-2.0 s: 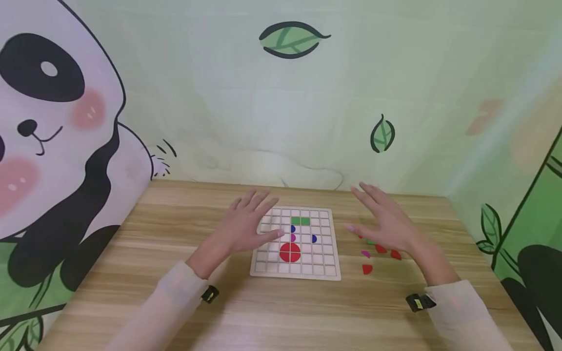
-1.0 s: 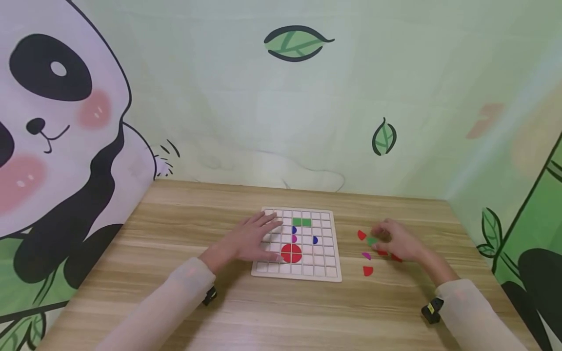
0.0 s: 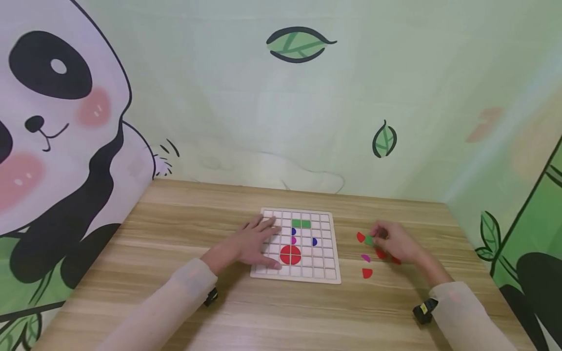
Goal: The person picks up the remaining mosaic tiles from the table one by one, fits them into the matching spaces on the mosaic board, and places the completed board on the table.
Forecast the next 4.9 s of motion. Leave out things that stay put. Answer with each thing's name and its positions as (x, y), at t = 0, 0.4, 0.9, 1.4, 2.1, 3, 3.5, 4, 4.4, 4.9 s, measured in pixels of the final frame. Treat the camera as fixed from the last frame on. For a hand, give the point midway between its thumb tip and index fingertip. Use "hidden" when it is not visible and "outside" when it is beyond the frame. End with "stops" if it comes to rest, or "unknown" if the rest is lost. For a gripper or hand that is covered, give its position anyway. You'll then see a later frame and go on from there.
green square tile: (369, 241) (347, 232) (325, 223) (317, 222) stops
right hand: (360, 233) (340, 225) (320, 216) (312, 215) (311, 219) (339, 229) (353, 244) (353, 249) stops

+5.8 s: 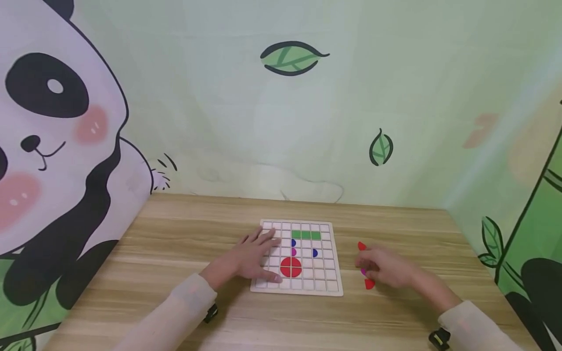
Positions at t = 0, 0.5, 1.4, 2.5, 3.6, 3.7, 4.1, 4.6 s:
magenta semicircle tile: (364, 272) (363, 272) (359, 265) (358, 266) (350, 256) (347, 254) (329, 245) (318, 242)
right hand: (351, 265) (352, 265) (349, 258) (350, 259) (342, 251) (338, 250) (322, 239) (311, 235)

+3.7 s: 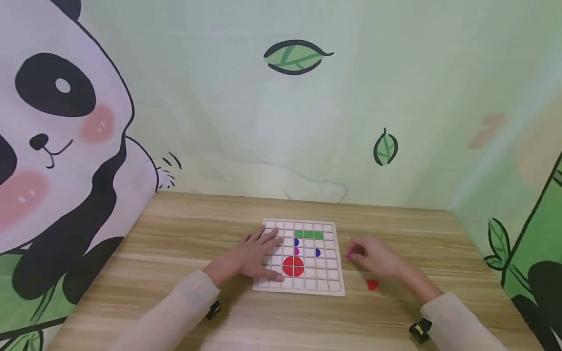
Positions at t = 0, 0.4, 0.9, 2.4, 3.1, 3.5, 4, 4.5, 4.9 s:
magenta semicircle tile: (350, 254) (332, 245) (321, 242) stops
right hand: (340, 250) (325, 238) (313, 234) (310, 239) (310, 238) (327, 229) (352, 233) (353, 241) (353, 242)

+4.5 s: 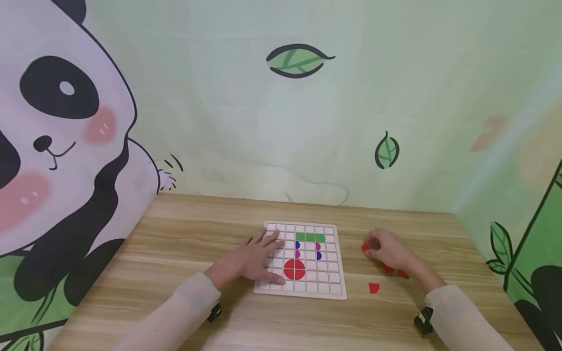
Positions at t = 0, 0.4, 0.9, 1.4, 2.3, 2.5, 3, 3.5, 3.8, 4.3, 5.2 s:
red quarter-circle tile: (365, 249) (366, 250) (359, 241) (323, 260) (312, 265) stops
right hand: (354, 244) (354, 245) (344, 242) (316, 250) (306, 256) (306, 256) (306, 257) (315, 250) (338, 242) (367, 253) (371, 258)

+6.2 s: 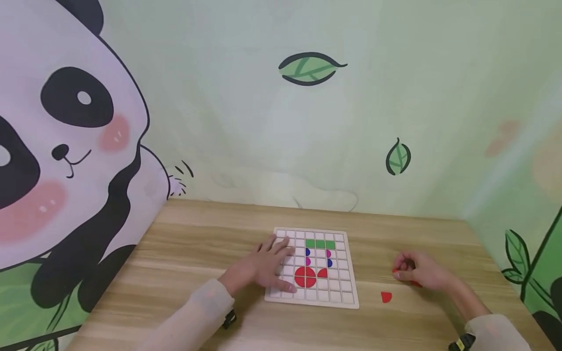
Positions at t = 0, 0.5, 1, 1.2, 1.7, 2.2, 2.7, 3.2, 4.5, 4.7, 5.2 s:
red quarter-circle tile: (397, 271) (397, 270) (388, 263) (369, 260) (338, 267) (333, 272) stops
red quarter-circle tile: (386, 296) (386, 296) (386, 296) (386, 296) (386, 296) (386, 296) (386, 296) (386, 296) (385, 295) (384, 294) (363, 281)
right hand: (381, 264) (381, 264) (372, 257) (358, 252) (332, 258) (327, 264) (325, 263) (345, 258) (373, 287) (371, 286) (352, 274)

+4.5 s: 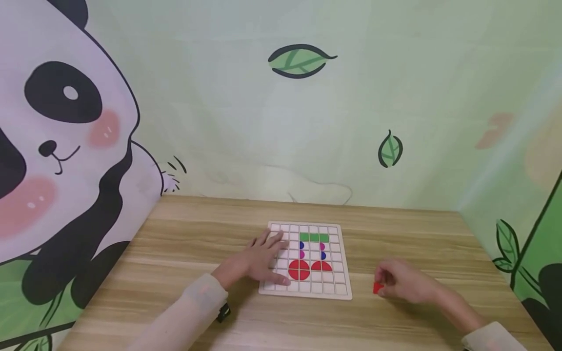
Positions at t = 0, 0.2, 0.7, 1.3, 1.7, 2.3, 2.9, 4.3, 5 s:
red quarter-circle tile: (378, 287) (377, 286) (356, 274) (321, 274) (318, 275) stops
right hand: (366, 279) (364, 278) (345, 267) (316, 263) (311, 263) (310, 265) (338, 250) (390, 265) (383, 263)

